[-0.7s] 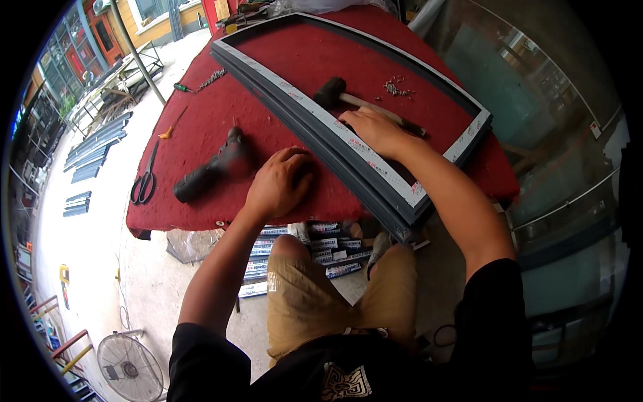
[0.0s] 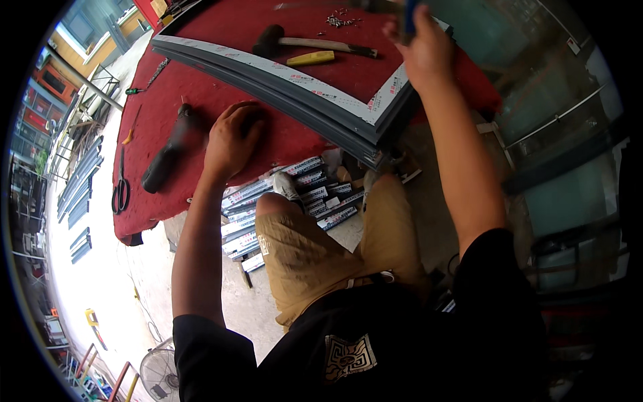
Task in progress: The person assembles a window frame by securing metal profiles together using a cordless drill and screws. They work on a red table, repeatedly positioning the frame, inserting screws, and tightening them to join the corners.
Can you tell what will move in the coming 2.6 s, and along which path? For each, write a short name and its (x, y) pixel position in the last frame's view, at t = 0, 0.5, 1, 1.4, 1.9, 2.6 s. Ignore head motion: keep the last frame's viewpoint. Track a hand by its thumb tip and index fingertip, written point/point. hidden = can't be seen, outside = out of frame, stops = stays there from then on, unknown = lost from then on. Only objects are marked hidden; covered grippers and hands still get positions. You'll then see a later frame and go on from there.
blue-handled cordless drill with long bit: (394, 10) (465, 123) (484, 148) (475, 159) (465, 157) (464, 160)
left hand: (257, 125)/(255, 110) (256, 122)/(255, 110) (249, 117)/(251, 104) (358, 76)/(357, 68) (388, 85)/(367, 90) (387, 82)/(365, 90)
right hand: (422, 9)/(395, 8) (494, 132)/(473, 117) (517, 159)/(497, 143) (511, 169)/(491, 154) (497, 167)/(478, 150) (500, 172)/(478, 156)

